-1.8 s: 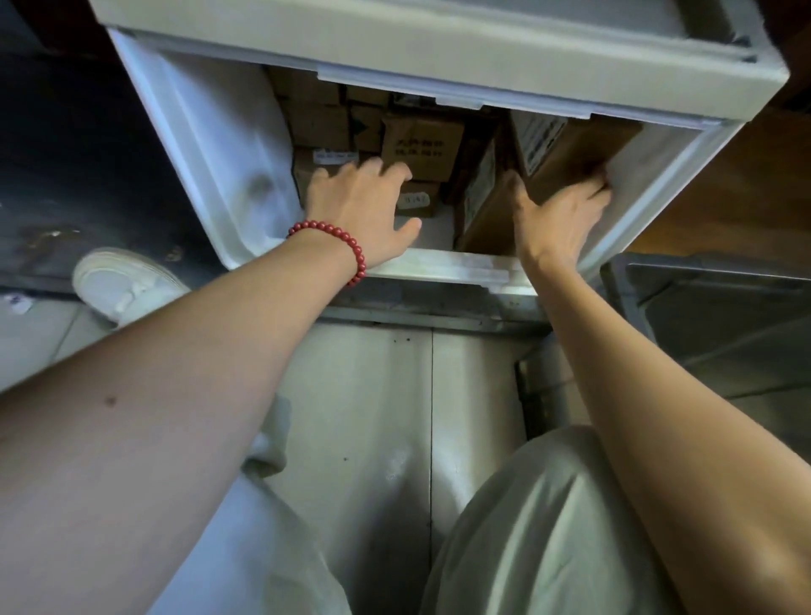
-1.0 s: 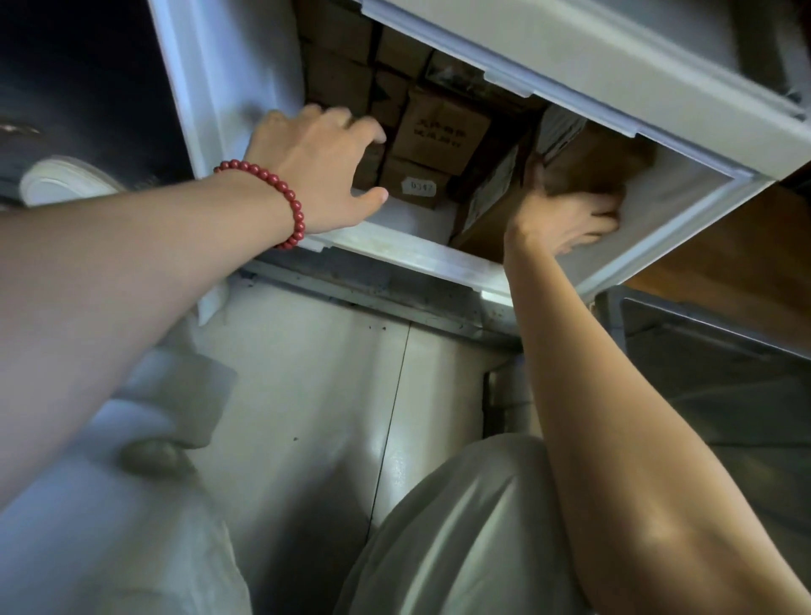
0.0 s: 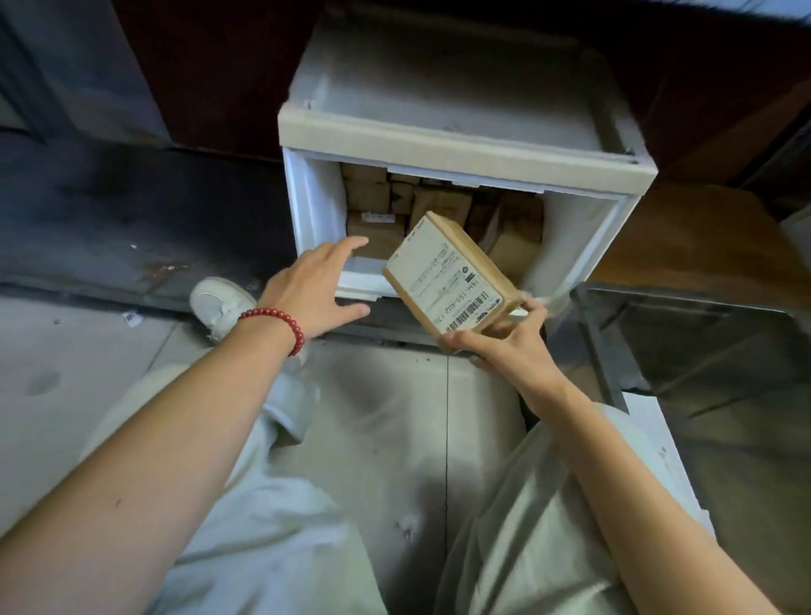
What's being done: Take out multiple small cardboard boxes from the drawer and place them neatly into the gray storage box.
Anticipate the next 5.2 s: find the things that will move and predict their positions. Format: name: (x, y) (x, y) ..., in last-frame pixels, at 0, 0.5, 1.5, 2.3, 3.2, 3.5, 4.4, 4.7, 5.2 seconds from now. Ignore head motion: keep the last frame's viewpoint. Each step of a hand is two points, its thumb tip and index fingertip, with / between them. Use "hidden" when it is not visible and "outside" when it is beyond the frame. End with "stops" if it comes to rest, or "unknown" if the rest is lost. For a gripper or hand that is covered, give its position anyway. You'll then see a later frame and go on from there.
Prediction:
small taped cardboard box with barcode label: (451, 279) (433, 281) (486, 295) (752, 436) (610, 485) (613, 482) (645, 487) stops
left hand: (370, 304)/(365, 235) (386, 315)/(382, 241) (487, 280)/(461, 219) (703, 389)/(710, 348) (670, 404)/(679, 366) (664, 393)/(667, 355) (431, 306)/(410, 263) (409, 282)/(397, 249) (453, 269)/(449, 236)
right hand: (450, 339)/(504, 301) (447, 309)/(471, 294) (526, 273)/(529, 284) (760, 466)/(736, 471) (643, 523)/(668, 468) (627, 468)/(651, 465) (476, 300)/(516, 279) (488, 273)/(532, 258) (488, 261)/(536, 241)

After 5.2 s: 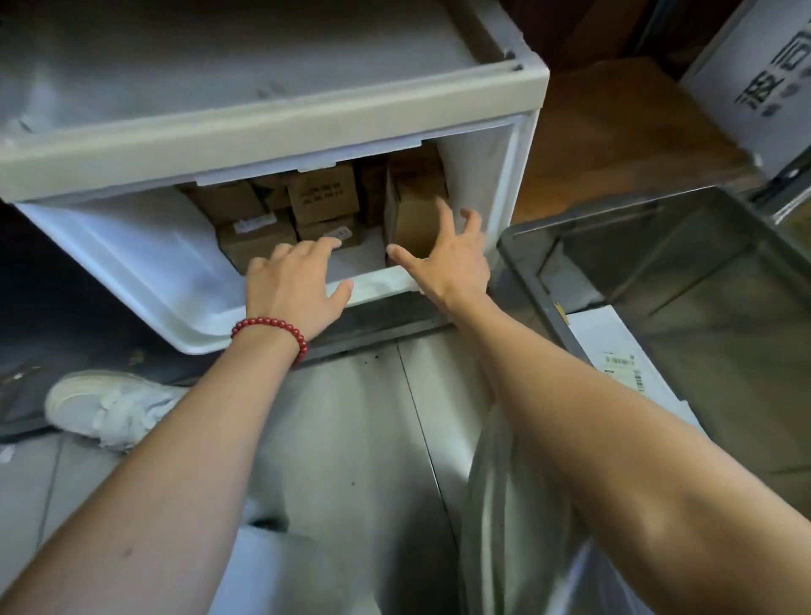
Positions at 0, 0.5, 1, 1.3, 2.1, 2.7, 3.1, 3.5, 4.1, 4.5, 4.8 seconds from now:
long cardboard box with red-printed tape: (416, 207) (418, 197) (409, 207) (414, 219) (353, 302) (352, 303) (390, 288) (523, 290) (681, 341) (633, 370) (619, 349)
left hand: (351, 273)/(334, 232) (350, 249)/(332, 212) (339, 252)/(320, 209) (314, 268)/(285, 216) (318, 393)/(201, 280) (238, 301)/(184, 298) (337, 310)/(246, 235) (482, 292)/(430, 242) (695, 303)/(666, 261) (641, 322)/(624, 285) (639, 320)/(622, 281)
right hand: (393, 244)/(440, 198) (393, 213)/(422, 186) (401, 225)/(448, 185) (433, 232)/(483, 196) (470, 257)/(456, 284) (444, 276)/(451, 290) (484, 257)/(455, 282) (700, 264)/(624, 281) (810, 387)/(766, 395) (723, 392)/(721, 420) (693, 366)/(706, 393)

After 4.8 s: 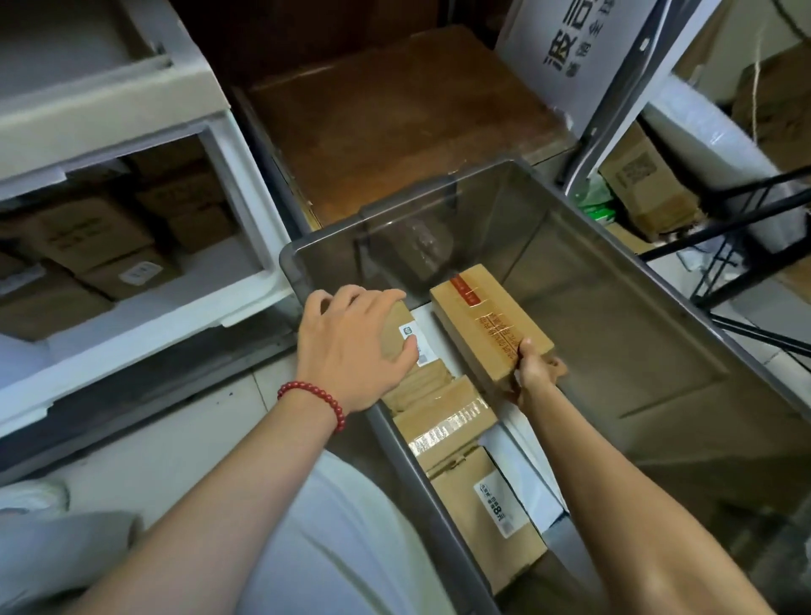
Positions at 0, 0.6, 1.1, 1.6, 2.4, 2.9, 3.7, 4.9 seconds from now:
cardboard box with black Chinese print and white label: (82, 232) (82, 232) (82, 232) (82, 232) (82, 232) (83, 232) (96, 254) (39, 398)
left hand: (417, 327)/(405, 285) (398, 323)/(387, 273) (139, 378)/(99, 308) outside (76, 293)/(17, 241) (45, 252)/(7, 208) (56, 252)/outside outside
right hand: (526, 338)/(546, 359) (501, 300)/(520, 288) (208, 337)/(239, 285) (81, 347)/(120, 286) (106, 257)/(108, 193) (101, 240)/(115, 186) (83, 253)/(128, 229) (72, 391)/(108, 399)

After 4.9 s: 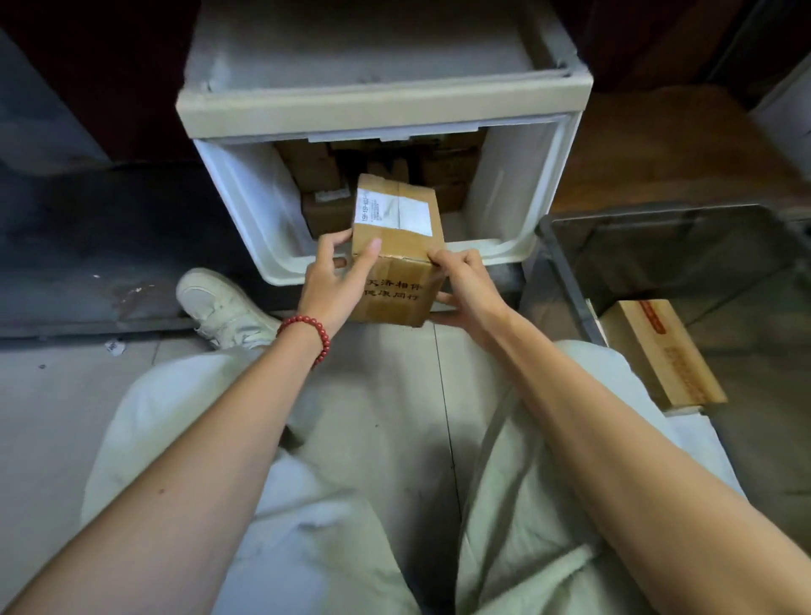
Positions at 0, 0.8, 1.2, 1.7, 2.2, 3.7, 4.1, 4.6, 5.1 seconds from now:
cardboard box with black Chinese print and white label: (395, 251) (405, 293) (402, 269) (385, 271) (388, 286) (793, 331) (762, 369) (727, 345) (702, 306)
left hand: (377, 237)/(359, 230) (350, 260)/(349, 259) (316, 252)/(340, 272) (300, 232)/(310, 249) (294, 233)/(323, 263) (789, 287)/(751, 247) (739, 338)/(728, 293) (698, 348)/(706, 300) (653, 293)/(650, 265)
right hand: (428, 250)/(439, 264) (480, 245)/(488, 256) (463, 268)/(472, 257) (479, 248)/(449, 253) (496, 232)/(436, 259) outside (768, 395)/(806, 423) (721, 375)/(772, 390) (704, 338)/(743, 346)

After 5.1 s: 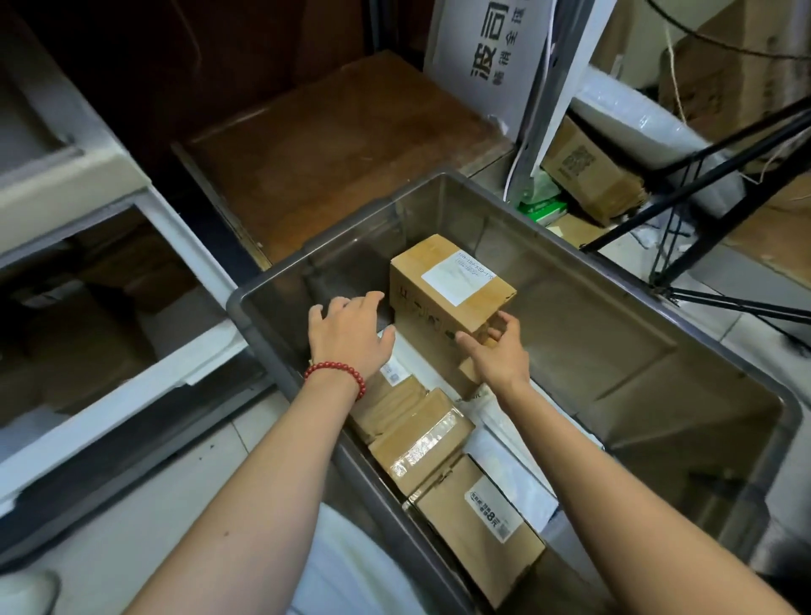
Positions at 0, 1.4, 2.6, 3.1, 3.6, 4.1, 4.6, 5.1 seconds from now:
cardboard box with blue-marked label and small sticker: (82, 342) (82, 342) (73, 348) (68, 349) (20, 400) outside outside outside
left hand: (390, 317)/(378, 284) outside outside outside outside outside outside outside
right hand: (459, 330)/(496, 313) outside/(42, 405) (39, 410)/(132, 344) (4, 384)/(111, 311) outside/(89, 336) (19, 465)/(175, 356) (78, 395)/(107, 392) (48, 421)/(73, 426)

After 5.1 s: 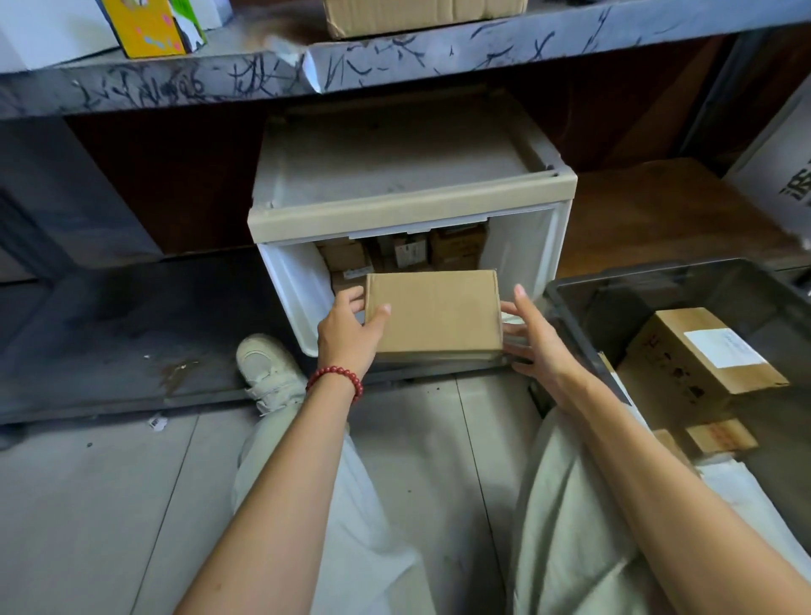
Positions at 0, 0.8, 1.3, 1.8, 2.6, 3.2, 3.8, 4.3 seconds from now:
cardboard box with blue-marked label and small sticker: (433, 313) (461, 319) (616, 292) (718, 354) (656, 376) (607, 375) (624, 371) (624, 371)
left hand: (385, 299)/(361, 286) (417, 279)/(404, 279) (599, 253)/(579, 231) (724, 309)/(700, 279) (656, 343)/(634, 312) (633, 326)/(616, 301) (514, 318)/(497, 287) (390, 320)/(367, 290)
right hand: (518, 290)/(489, 305) (501, 305)/(494, 306) (661, 322)/(650, 321) (753, 383)/(769, 382) (684, 404)/(711, 410) (634, 383)/(649, 376) (540, 300)/(557, 283) (442, 322)/(456, 303)

